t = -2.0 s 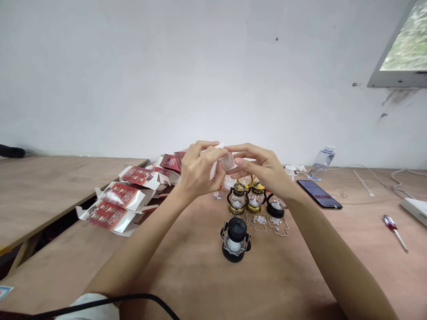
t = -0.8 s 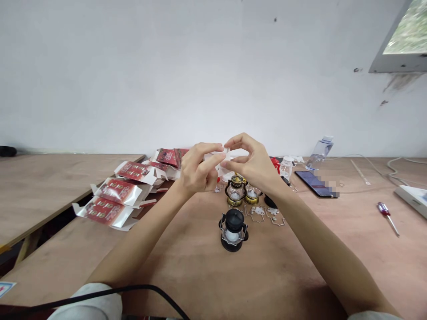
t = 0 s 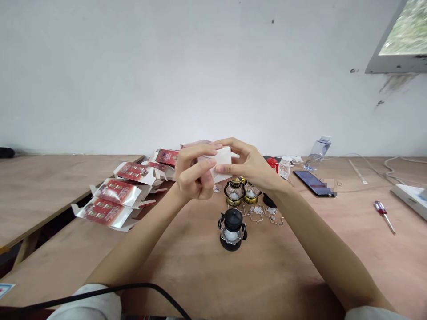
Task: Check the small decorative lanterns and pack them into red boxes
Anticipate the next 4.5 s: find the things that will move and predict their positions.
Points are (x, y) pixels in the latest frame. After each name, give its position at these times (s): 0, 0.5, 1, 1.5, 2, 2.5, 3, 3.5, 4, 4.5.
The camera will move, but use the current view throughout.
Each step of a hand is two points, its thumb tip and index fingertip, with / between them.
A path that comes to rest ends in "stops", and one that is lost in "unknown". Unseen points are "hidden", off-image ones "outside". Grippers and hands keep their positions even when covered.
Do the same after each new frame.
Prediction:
red cardboard lantern box: (212, 162) (202, 138) (193, 148) (198, 159) (201, 197) (199, 193) (202, 194) (203, 191) (213, 186) (221, 187)
black lantern: (232, 228) (232, 228) (229, 231) (219, 234) (228, 166) (232, 164) (233, 174) (229, 166) (226, 160) hidden
left hand: (209, 173)/(214, 162) (210, 142)/(191, 110) (196, 156)/(191, 120) (201, 172)/(198, 138) (200, 200)/(213, 167) (201, 199)/(209, 163) (206, 200)/(216, 170) (205, 196)/(210, 168) (216, 193)/(213, 163) (220, 192)/(217, 153)
right hand: (217, 169)/(212, 146) (215, 167)/(197, 164) (220, 241)/(216, 210) (228, 242)/(213, 223) (241, 183)/(238, 150) (240, 170)/(240, 152) (234, 187)/(232, 163) (227, 179)/(230, 156) (222, 172)/(228, 154) (228, 165)/(221, 168)

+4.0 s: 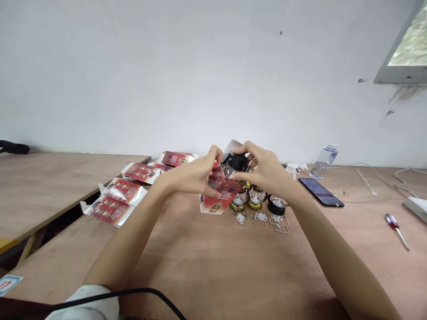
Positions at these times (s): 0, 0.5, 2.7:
red cardboard lantern box: (219, 189) (228, 190) (232, 232)
left hand: (222, 196)/(220, 167) (227, 195)/(224, 156) unknown
right hand: (229, 176)/(235, 158) (236, 169)/(228, 171) (236, 266)/(256, 207)

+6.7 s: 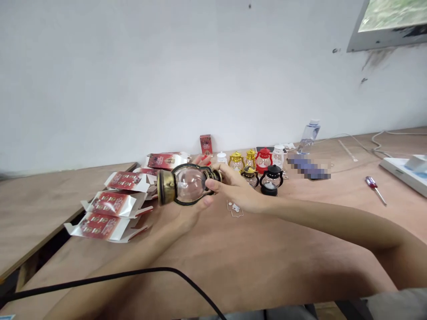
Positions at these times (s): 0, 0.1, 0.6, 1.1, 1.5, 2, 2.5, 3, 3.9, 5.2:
bronze lantern: (187, 185) (187, 177) (210, 194) (218, 199) (220, 198) (224, 203) (224, 204) (213, 189) (220, 199) (209, 189)
bent wire lantern handle: (235, 212) (235, 212) (235, 212) (235, 212) (235, 212) (235, 212) (235, 212) (235, 212) (235, 212) (230, 204)
left hand: (211, 196)/(208, 167) (207, 188)/(206, 165) (216, 204)/(212, 189) (221, 204)/(221, 187) (222, 206)/(221, 188) (223, 208)/(223, 191) (222, 208)/(224, 192) (219, 197)/(213, 186) (217, 201)/(221, 189) (218, 196)/(211, 184)
right hand: (208, 177)/(210, 175) (210, 186)/(208, 182) (237, 208)/(229, 200) (236, 207)/(233, 208) (240, 204)/(241, 206) (238, 206)/(234, 206) (243, 206)/(240, 203) (245, 209)/(240, 210) (236, 206)/(239, 210) (243, 205)/(239, 204)

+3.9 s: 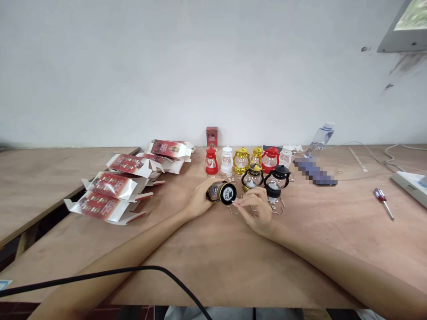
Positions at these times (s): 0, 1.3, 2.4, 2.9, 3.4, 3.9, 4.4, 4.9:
bronze lantern: (222, 193) (211, 182) (212, 182) (214, 183) (218, 190) (225, 201) stops
bent wire lantern handle: (233, 210) (231, 199) (227, 206) (224, 209) (228, 208) hidden hidden hidden
left hand: (218, 194)/(224, 183) (219, 190)/(214, 177) (219, 190)/(214, 177) (220, 192)/(216, 178) (219, 195)/(221, 182) (218, 201)/(228, 189) stops
right hand: (238, 202)/(241, 206) (244, 201)/(240, 200) (239, 207)/(233, 209) (233, 214)/(234, 212) (240, 206)/(231, 211) (241, 206)/(231, 206) (237, 207)/(231, 208) (238, 206)/(231, 208)

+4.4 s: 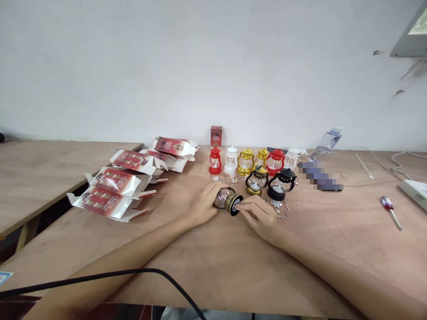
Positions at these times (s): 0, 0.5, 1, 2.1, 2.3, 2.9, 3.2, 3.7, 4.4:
bronze lantern: (228, 200) (228, 201) (227, 199) (223, 193) (224, 195) (227, 200) stops
left hand: (220, 202)/(230, 190) (221, 201)/(229, 189) (221, 199)/(226, 187) (227, 202)/(222, 183) (227, 206)/(224, 185) (228, 210)/(229, 189) (227, 210)/(228, 190) (227, 210)/(230, 190) (228, 211)/(232, 191)
right hand: (241, 208)/(235, 209) (242, 207)/(235, 210) (238, 207)/(241, 197) (252, 209)/(239, 207) (248, 210)/(240, 203) (245, 209)/(238, 203) (244, 210)/(240, 206) (245, 204)/(238, 202) (245, 201)/(242, 206)

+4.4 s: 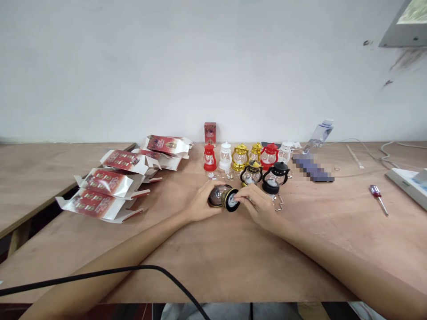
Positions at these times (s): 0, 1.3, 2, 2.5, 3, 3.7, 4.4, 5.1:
bronze lantern: (223, 197) (223, 196) (223, 198) (224, 198) (224, 194) (212, 177) (220, 188) (223, 194)
left hand: (224, 207)/(226, 187) (222, 205)/(226, 185) (225, 207)/(226, 186) (224, 207)/(226, 187) (223, 203)/(224, 184) (217, 185)/(211, 176) (221, 197)/(219, 181) (221, 204)/(223, 185)

